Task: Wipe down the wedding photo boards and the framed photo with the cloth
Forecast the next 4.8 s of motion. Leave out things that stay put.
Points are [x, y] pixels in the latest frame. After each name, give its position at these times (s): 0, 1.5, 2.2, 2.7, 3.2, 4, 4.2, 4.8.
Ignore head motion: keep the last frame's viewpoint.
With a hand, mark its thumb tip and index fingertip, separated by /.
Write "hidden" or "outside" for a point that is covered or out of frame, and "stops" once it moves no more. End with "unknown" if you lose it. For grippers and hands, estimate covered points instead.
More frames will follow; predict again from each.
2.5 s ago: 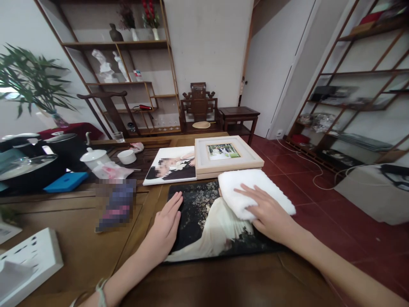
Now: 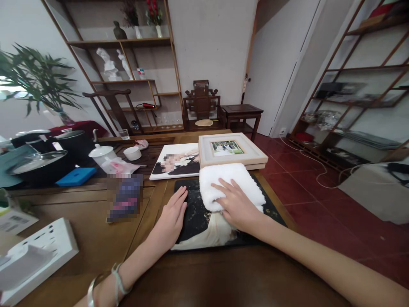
folded white cloth: [230, 187] [224, 193] [239, 195] [204, 183] [260, 192] [258, 185] [267, 215] [257, 183]
left hand: [186, 204]/[190, 192] [184, 197]/[186, 185] [192, 206]/[196, 199] [194, 210]/[199, 201] [189, 204]/[190, 193] stops
right hand: [226, 208]/[214, 204] [214, 216]/[206, 213] [242, 218]/[221, 211] [201, 196]/[190, 198] [268, 216]/[253, 220] [264, 205]/[245, 201] [279, 249]/[259, 252] [261, 203]/[241, 198]

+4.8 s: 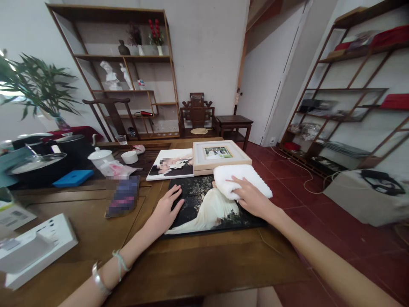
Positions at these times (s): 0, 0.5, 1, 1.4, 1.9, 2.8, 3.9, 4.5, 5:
folded white cloth: [241, 182] [246, 199] [238, 184] [240, 198] [238, 190] [239, 219] [218, 182] [212, 194] [216, 225]
right hand: [244, 198]/[228, 195] [252, 224]/[234, 222] [237, 200]/[223, 195] [246, 220]/[230, 221] [240, 212]/[225, 210] [248, 249]/[234, 254] [219, 200]/[204, 197] [211, 214]/[197, 213] [209, 257]/[206, 264]

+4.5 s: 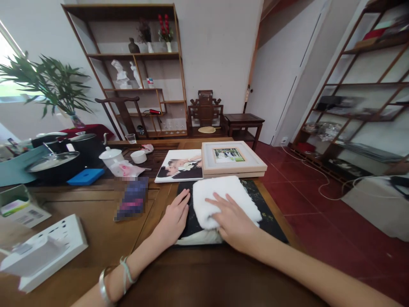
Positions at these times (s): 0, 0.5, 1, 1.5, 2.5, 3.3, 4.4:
folded white cloth: [224, 201] [229, 237] [215, 201] [235, 242] [220, 191] [255, 188] [261, 219]
left hand: [188, 205]/[193, 194] [188, 205]/[194, 194] [182, 197]/[188, 189] [190, 203]/[190, 192] [195, 210]/[199, 201] [195, 210]/[197, 199] [195, 208]/[194, 197]
right hand: [222, 224]/[208, 221] [222, 274]/[218, 281] [205, 223]/[197, 219] [242, 282]/[229, 288] [220, 205]/[206, 205] [262, 208]/[245, 207] [271, 254]/[260, 261]

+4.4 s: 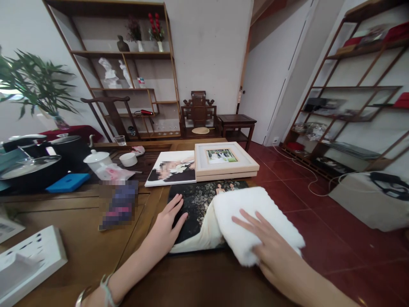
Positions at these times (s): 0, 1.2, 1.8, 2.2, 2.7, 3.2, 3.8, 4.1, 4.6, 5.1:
folded white cloth: [254, 222] [257, 217] [258, 236] [234, 196] [240, 237] [229, 204] [222, 191] [227, 223] [218, 192] [222, 236]
right hand: [265, 257]/[254, 265] [271, 249]/[256, 254] [268, 271]/[260, 283] [236, 218]/[220, 216] [244, 275]/[233, 283] [230, 230]/[216, 229] [221, 211]/[207, 206] [224, 254]/[212, 255] [216, 212]/[202, 206] [217, 276]/[206, 276]

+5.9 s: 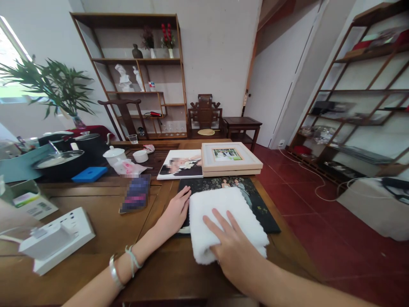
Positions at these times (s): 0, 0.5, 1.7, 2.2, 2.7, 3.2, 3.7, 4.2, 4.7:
folded white cloth: [225, 221] [218, 198] [195, 181] [243, 184] [260, 233] [247, 184] [256, 213] [248, 186] [249, 212]
left hand: [189, 199]/[195, 192] [183, 188]/[189, 182] [197, 207]/[200, 203] [197, 207]/[199, 194] [197, 205]/[196, 194] stops
right hand: [217, 252]/[211, 254] [212, 219]/[201, 215] [192, 193]/[186, 195] [247, 202]/[233, 199] [279, 279]/[261, 278] [250, 201]/[236, 199] [273, 246]/[261, 252] [251, 205]/[237, 202] [260, 244]/[244, 246]

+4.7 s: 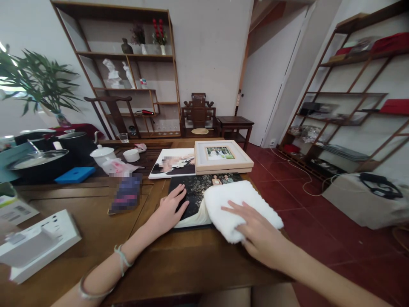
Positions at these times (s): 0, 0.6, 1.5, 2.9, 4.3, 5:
folded white cloth: [240, 208] [236, 201] [229, 208] [225, 184] [213, 195] [214, 217]
left hand: [187, 202]/[188, 192] [187, 201]/[189, 192] [187, 202]/[188, 192] [186, 202]/[188, 192] [179, 197]/[184, 190] [180, 198]/[185, 190]
right hand: [250, 238]/[235, 241] [243, 228]/[229, 230] [238, 237]/[223, 239] [228, 203]/[213, 201] [212, 217]/[201, 216] [212, 250]/[204, 252]

